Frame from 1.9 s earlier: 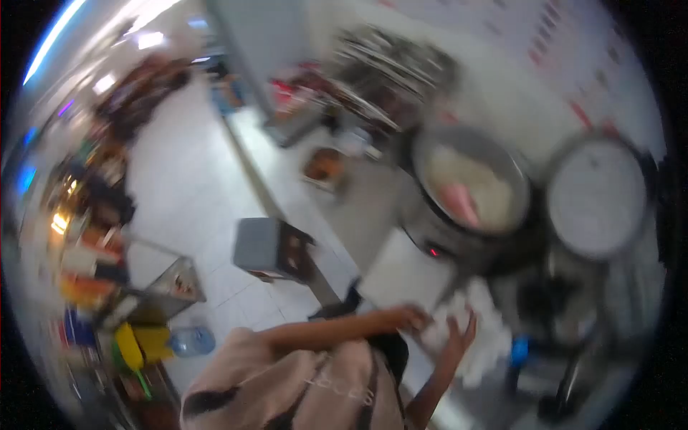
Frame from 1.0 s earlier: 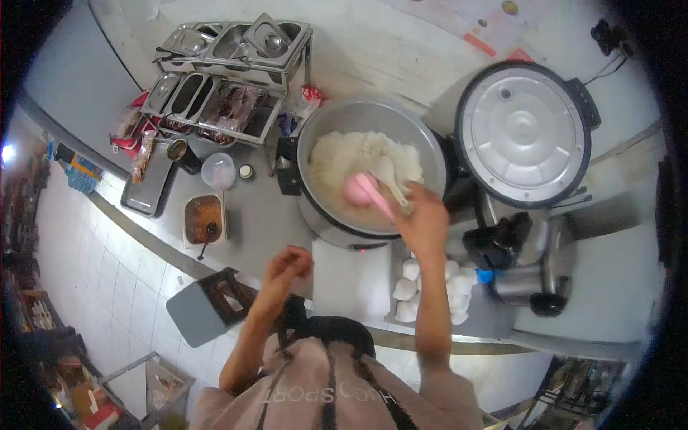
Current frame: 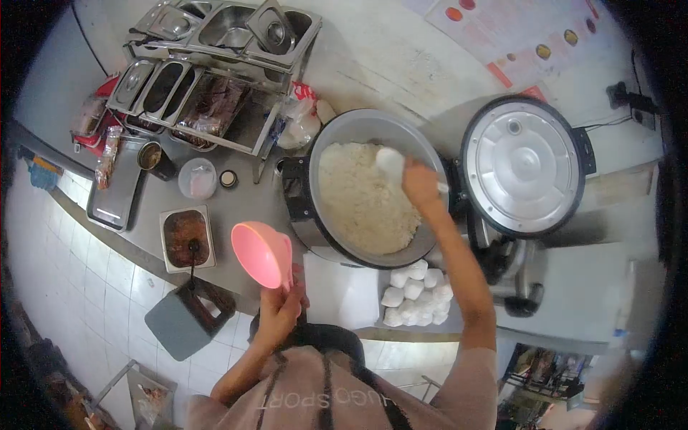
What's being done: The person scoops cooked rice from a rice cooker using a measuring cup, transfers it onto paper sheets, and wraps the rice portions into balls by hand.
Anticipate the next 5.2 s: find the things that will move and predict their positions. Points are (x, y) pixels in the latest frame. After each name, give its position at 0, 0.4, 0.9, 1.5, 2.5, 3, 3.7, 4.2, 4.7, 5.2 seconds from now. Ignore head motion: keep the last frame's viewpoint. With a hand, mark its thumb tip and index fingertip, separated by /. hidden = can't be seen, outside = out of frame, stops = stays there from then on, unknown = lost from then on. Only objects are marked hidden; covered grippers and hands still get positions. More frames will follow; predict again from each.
pink measuring cup: (263, 255) (290, 227) (285, 231) (307, 238) (275, 227) (263, 223) (279, 231) (278, 203) (359, 175) (351, 174)
white rice paddle: (394, 166) (410, 188) (399, 175) (367, 234) (364, 173) (334, 221) (339, 214) (372, 192) (390, 164) (408, 171)
molded portion of white rice: hidden hidden hidden hidden hidden hidden (333, 204) (359, 171) (391, 161) (392, 170)
left hand: (301, 284)/(300, 269) (317, 243)/(316, 237) (313, 248)/(311, 234) (325, 259)/(325, 246) (320, 257)/(321, 246) (319, 253)/(318, 244) (323, 260)/(322, 245) (297, 248)/(298, 241) (389, 215)/(385, 212) (380, 217)/(375, 213)
right hand: (409, 178)/(411, 170) (414, 186)/(413, 173) (404, 185)/(404, 179) (374, 236)/(376, 227) (381, 184)/(380, 179) (363, 235)/(354, 224) (359, 216)/(358, 219) (387, 195)/(382, 197) (420, 216)/(426, 183) (455, 234)/(449, 199)

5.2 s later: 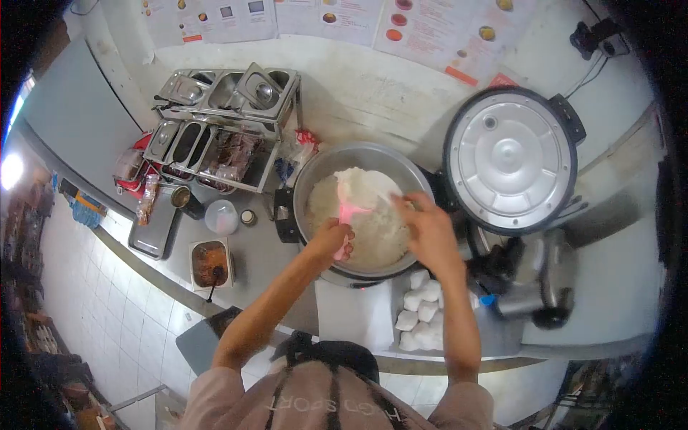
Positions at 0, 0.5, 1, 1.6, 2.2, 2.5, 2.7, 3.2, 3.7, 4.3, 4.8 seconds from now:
pink measuring cup: (349, 203) (357, 204) (351, 197) (404, 312) (374, 300) (368, 203) (356, 209) stops
white rice paddle: (381, 187) (370, 186) (382, 204) (371, 223) stops
white wrapping paper sheet: (355, 314) (355, 314) (355, 314) (355, 314) (355, 314) (357, 321) (354, 320) (358, 321) (358, 321) (350, 329) (349, 325)
molded portion of white rice: (357, 187) (367, 185) (358, 192) (397, 302) (356, 317) (356, 317) (356, 317) (356, 317) (356, 317) hidden hidden
left hand: (350, 229)/(347, 227) (359, 234)/(356, 231) (345, 233)/(346, 228) (372, 339)/(378, 331) (327, 351)/(321, 352) (325, 347)/(321, 342) (325, 347)/(323, 342) (321, 346)/(320, 341) (319, 348)/(323, 344) (321, 318)/(319, 316) (357, 347)/(360, 327)
right hand: (413, 232)/(394, 198) (388, 236)/(377, 203) (384, 235)/(379, 203) (402, 309)/(382, 295) (371, 319)/(386, 307) (379, 243)/(392, 222) (371, 307)/(375, 300) (379, 345)/(379, 338) (377, 351)/(374, 345) (374, 318)/(378, 319) (369, 295)/(373, 287)

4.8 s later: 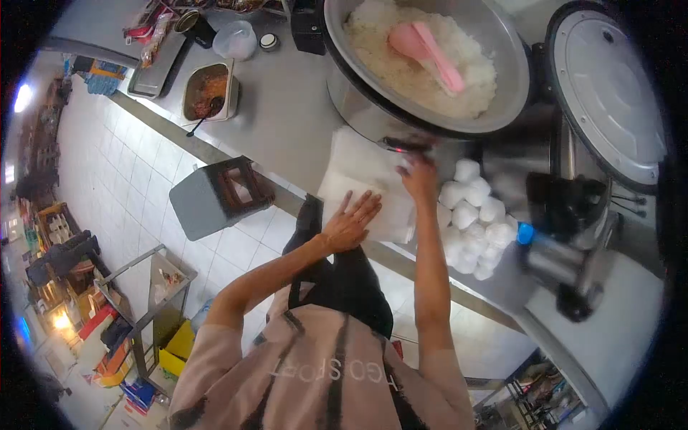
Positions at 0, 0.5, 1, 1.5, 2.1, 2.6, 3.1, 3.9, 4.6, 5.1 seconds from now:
white wrapping paper sheet: (367, 198) (370, 200) (363, 197) (369, 208) (373, 201) (374, 198) (378, 191) (377, 236) (411, 253) (415, 281)
left hand: (368, 232)/(380, 205) (362, 232)/(379, 207) (355, 230)/(364, 214) (363, 200)/(367, 188) (346, 192)/(355, 187) (346, 195)/(354, 190) (357, 182)/(364, 182) (360, 239)/(374, 223) (384, 252)/(393, 241) (408, 251)/(423, 252)
right hand: (403, 167)/(411, 158) (394, 191)/(394, 186) (373, 218)/(371, 207) (378, 217)/(383, 206) (391, 218)/(391, 210) (391, 220)/(391, 208) (396, 207)/(395, 201) (386, 242)/(394, 220) (398, 254)/(423, 231) (423, 302)/(444, 269)

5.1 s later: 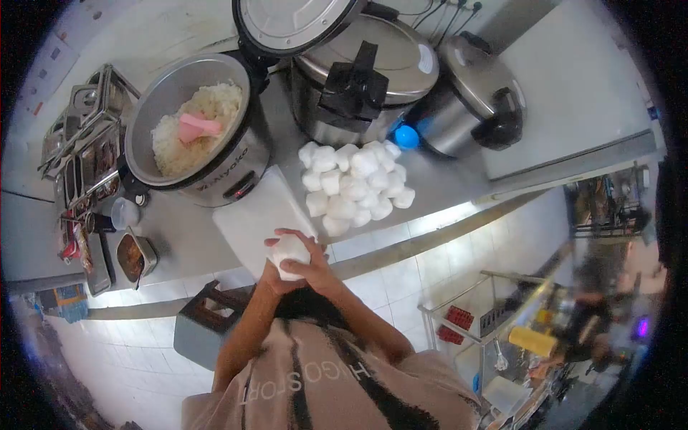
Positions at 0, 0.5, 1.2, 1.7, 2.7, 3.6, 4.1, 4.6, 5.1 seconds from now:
pink measuring cup: (193, 128) (193, 128) (193, 128) (193, 128) (193, 128) (181, 193) (155, 250) (157, 248) (151, 265)
white rice paddle: (215, 132) (215, 132) (215, 132) (215, 132) (215, 132) (196, 126) (223, 94) (211, 122) (224, 123)
white wrapping paper sheet: (289, 257) (407, 195) (409, 160) stops
left hand: (282, 244)/(301, 235) (225, 259)/(232, 255) (252, 303)/(251, 297) (325, 305)/(326, 281) (235, 262)/(245, 244) (142, 211)/(146, 203) (132, 252)/(137, 250) (131, 250)/(135, 248) (129, 261)/(134, 260)
right hand: (283, 264)/(279, 232) (392, 192)/(415, 190) (410, 179)/(412, 171) (346, 307)/(331, 279) (294, 281)/(299, 274) (178, 135)/(176, 122) (205, 88)/(200, 82) (190, 119)/(186, 117) (200, 128)/(199, 120)

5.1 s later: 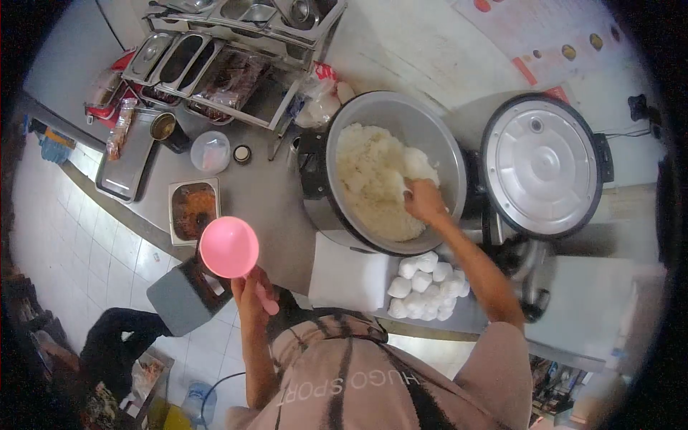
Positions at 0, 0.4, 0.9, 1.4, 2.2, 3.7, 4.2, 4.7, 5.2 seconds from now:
pink measuring cup: (229, 248) (244, 229) (258, 220) (254, 230) (370, 181) (391, 165) (418, 257) (355, 263) (419, 206)
white rice paddle: (400, 185) (373, 176) (369, 195) (362, 204) (435, 161) (414, 192) (399, 193) stops
molded portion of white rice: hidden hidden hidden (356, 195) (453, 150) (454, 196) (448, 281) (408, 299) (370, 312)
left hand: (251, 267)/(255, 268) (272, 261)/(277, 262) (287, 255)/(294, 258) (270, 256)/(276, 255) (390, 226)/(390, 225) (427, 225)/(426, 223) (430, 325)/(423, 324) (323, 338)/(325, 339) (315, 309)/(319, 306)
right hand: (408, 197)/(407, 183) (390, 182)/(387, 173) (393, 209)/(381, 197) (372, 206)/(370, 212) (462, 173)/(451, 162) (452, 190)/(454, 169) (449, 284)/(427, 273) (365, 279)/(374, 268) (429, 267)/(450, 258)

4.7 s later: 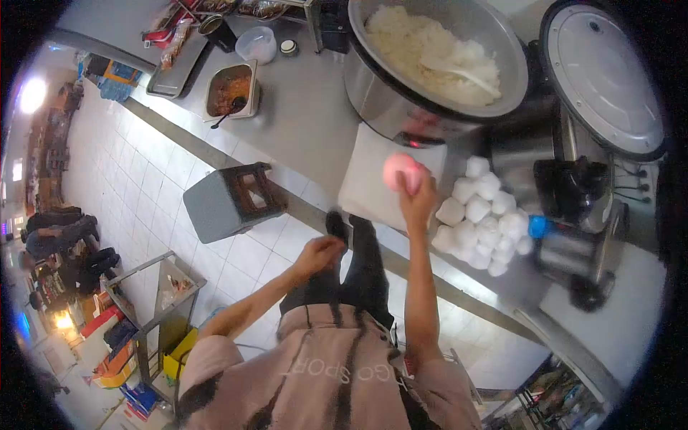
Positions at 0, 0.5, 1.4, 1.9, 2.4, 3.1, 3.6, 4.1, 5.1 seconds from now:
pink measuring cup: (402, 173) (470, 79) (428, 67) stops
white wrapping paper sheet: (389, 181) (393, 180) (391, 196) (382, 207) (386, 207) (381, 207) (384, 214) (388, 201) (387, 196)
molded portion of white rice: (448, 173) (394, 193) (394, 193) hidden hidden hidden hidden hidden hidden
left hand: (339, 244)/(343, 248) (341, 209)/(345, 205) (337, 225)/(343, 222) (360, 175)/(357, 170) (382, 231)/(394, 206) (374, 239)/(386, 217) (381, 247)/(388, 241) (369, 189)/(371, 174) (367, 196)/(372, 190)
right hand: (403, 172)/(417, 163) (471, 97)/(500, 84) (411, 248)/(408, 237) (417, 201)/(419, 213) (414, 181)/(420, 172) (390, 219)/(389, 215) (388, 224)/(386, 213) (414, 205)/(421, 190) (413, 206)/(408, 198)

